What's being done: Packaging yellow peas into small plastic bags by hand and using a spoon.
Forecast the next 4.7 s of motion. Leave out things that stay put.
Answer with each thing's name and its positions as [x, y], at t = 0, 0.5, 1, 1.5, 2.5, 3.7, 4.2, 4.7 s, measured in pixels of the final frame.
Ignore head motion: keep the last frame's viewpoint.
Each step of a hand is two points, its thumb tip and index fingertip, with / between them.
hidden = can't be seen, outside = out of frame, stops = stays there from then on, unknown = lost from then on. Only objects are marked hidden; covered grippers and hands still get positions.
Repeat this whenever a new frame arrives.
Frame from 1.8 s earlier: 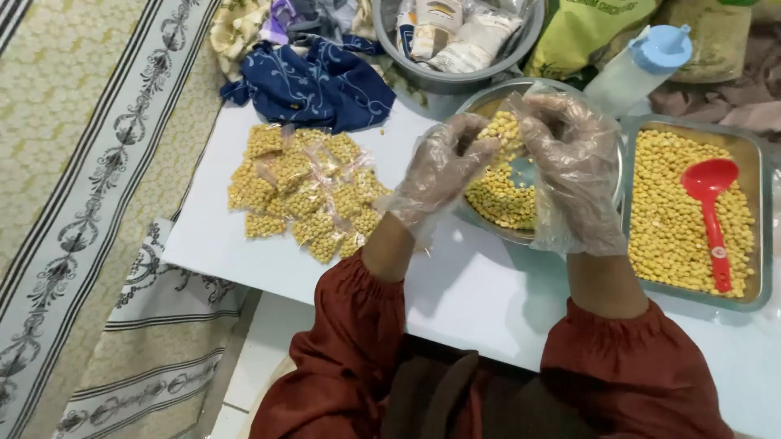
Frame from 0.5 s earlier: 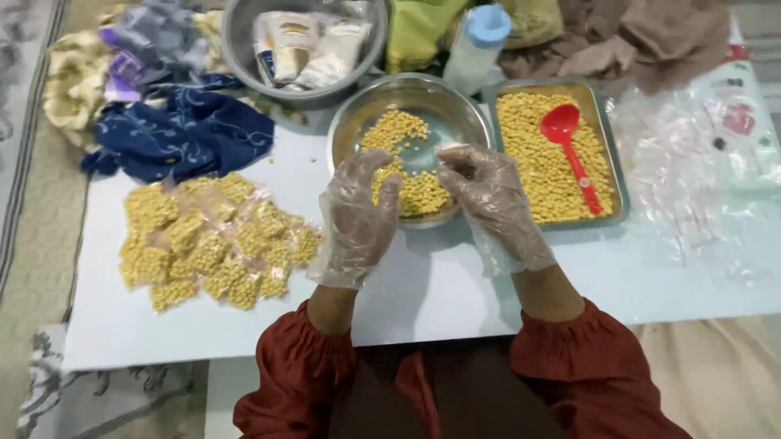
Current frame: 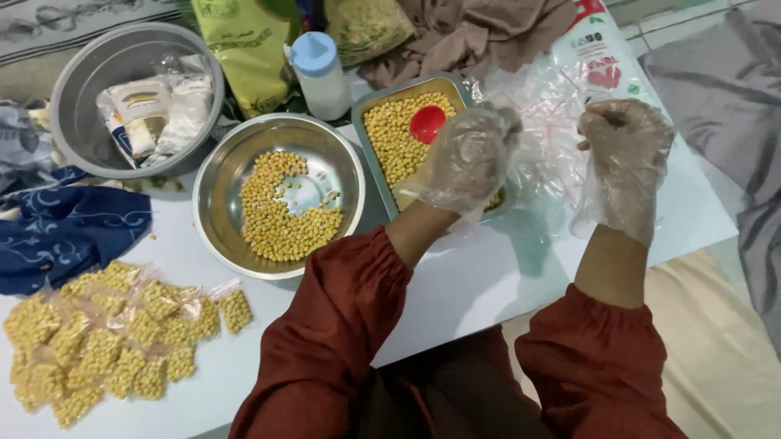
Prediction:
small clear zip bag with red seal: hidden [539, 139] [453, 132] [238, 160] [242, 179] [249, 185] stops
left hand: [475, 121]/[468, 127] [535, 141]/[529, 136] [435, 140]/[431, 145] [252, 175]/[219, 154] [253, 168]/[259, 164] [247, 164]/[260, 163] [240, 174]/[253, 169] [252, 176]/[264, 169]
right hand: [587, 122]/[582, 112] [540, 142]/[542, 134] [485, 127]/[475, 116] [239, 145]/[230, 126] [237, 185]/[217, 166] [242, 183]/[217, 168] [256, 168]/[231, 153] [250, 182]/[223, 160]

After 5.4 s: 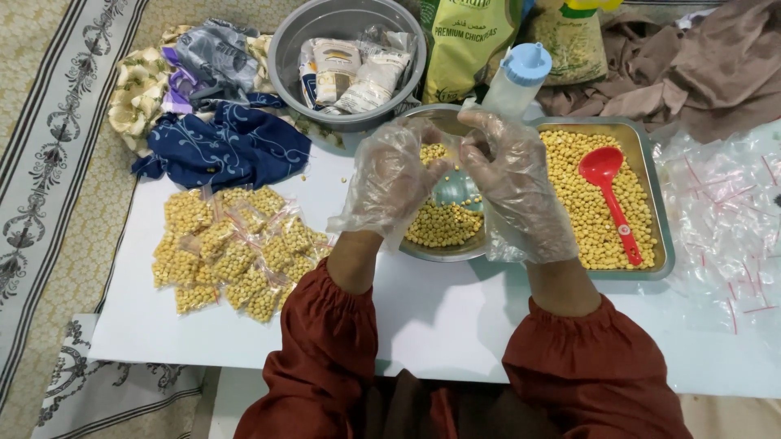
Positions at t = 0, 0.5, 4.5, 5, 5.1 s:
small clear zip bag with red seal: [449, 156] [459, 159] [453, 180] [436, 180] [445, 181]
left hand: [453, 154]/[447, 145] [471, 163]/[461, 156] [453, 193]/[452, 170] [431, 177]/[424, 168] [436, 179]/[430, 167]
right hand: [468, 141]/[457, 113] [461, 148]/[462, 119] [455, 162]/[448, 144] [479, 180]/[472, 177] [473, 182]/[462, 178]

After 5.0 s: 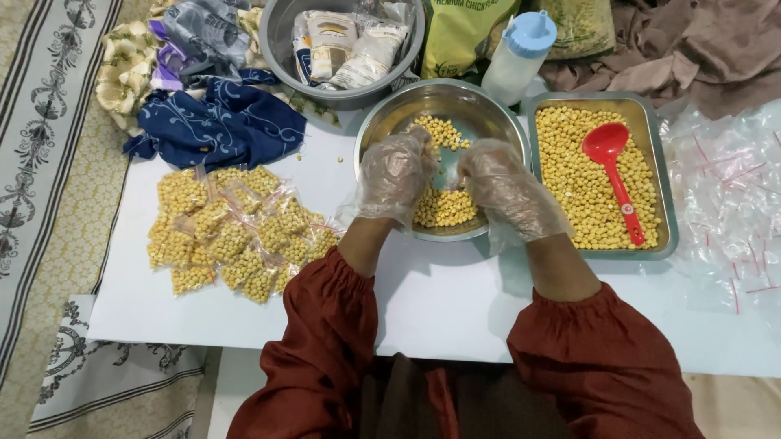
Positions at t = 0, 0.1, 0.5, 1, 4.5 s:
left hand: [430, 160]/[422, 151] [434, 162]/[429, 150] [429, 165]/[423, 148] [445, 169]/[440, 148] [446, 167]/[443, 145]
right hand: [478, 163]/[471, 160] [472, 165]/[461, 161] [455, 194]/[439, 158] [462, 148]/[455, 148] [460, 169]/[452, 159]

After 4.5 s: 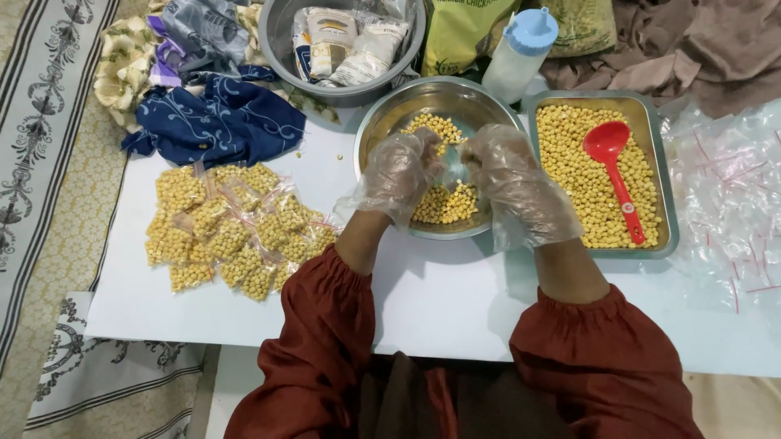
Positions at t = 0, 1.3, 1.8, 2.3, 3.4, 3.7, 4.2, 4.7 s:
small clear zip bag with red seal: [444, 159] [430, 157] [442, 159] [419, 156] [443, 152] [440, 147] [443, 152] [451, 168]
left hand: [445, 165]/[442, 144] [435, 152]/[433, 140] [439, 159]/[437, 140] [423, 145]/[418, 139] [460, 172]/[452, 139] [445, 163]/[441, 140] [457, 156]/[453, 143] [461, 153]/[463, 153]
right hand: [458, 168]/[450, 157] [449, 176]/[446, 154] [455, 156]/[452, 154] [454, 200]/[444, 179] [457, 145]/[451, 142] [462, 139]/[451, 132] [457, 145]/[454, 141] [468, 152]/[458, 150]

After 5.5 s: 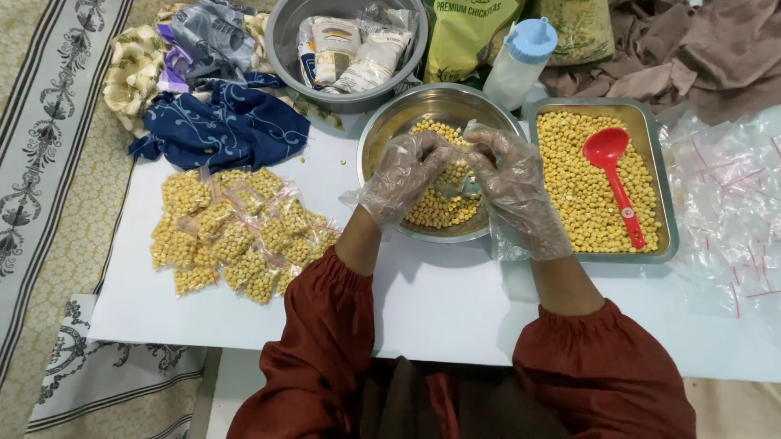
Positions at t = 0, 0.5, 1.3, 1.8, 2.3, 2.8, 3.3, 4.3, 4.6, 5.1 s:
left hand: [455, 150]/[460, 150] [459, 162]/[473, 168] [464, 182]/[452, 171] [462, 181]/[467, 158] [458, 190]/[460, 161] [470, 174]/[461, 170] [459, 150]/[463, 150] [461, 157]/[466, 157] [452, 148]/[455, 148] [457, 152]/[459, 151]

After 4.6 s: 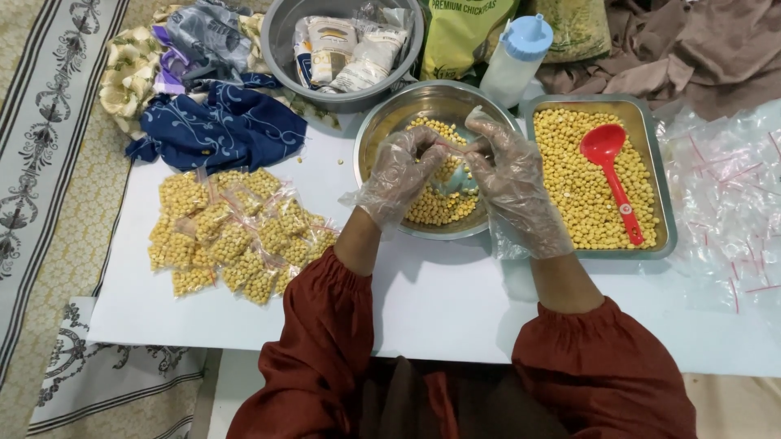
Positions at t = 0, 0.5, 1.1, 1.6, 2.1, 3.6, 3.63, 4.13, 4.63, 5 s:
small clear zip bag with red seal: [448, 165] [449, 166] [455, 148] [455, 142] [456, 144] [447, 142] [444, 144] [234, 203] [206, 245] [221, 231]
left hand: [449, 147]/[452, 147] [454, 151]/[456, 150] [453, 165]/[449, 149] [446, 144]/[444, 137] [449, 151]/[448, 143] [449, 149]/[446, 139] [444, 149]/[440, 137] [238, 209]/[226, 192] [209, 253]/[193, 245] [235, 224]/[215, 211]
right hand: [466, 148]/[467, 119] [464, 148]/[464, 118] [478, 138]/[482, 114] [477, 133]/[480, 109] [473, 138]/[477, 113] [460, 139]/[463, 122] [454, 140]/[456, 122] [250, 182]/[231, 181] [226, 232]/[205, 227] [333, 202]/[315, 200]

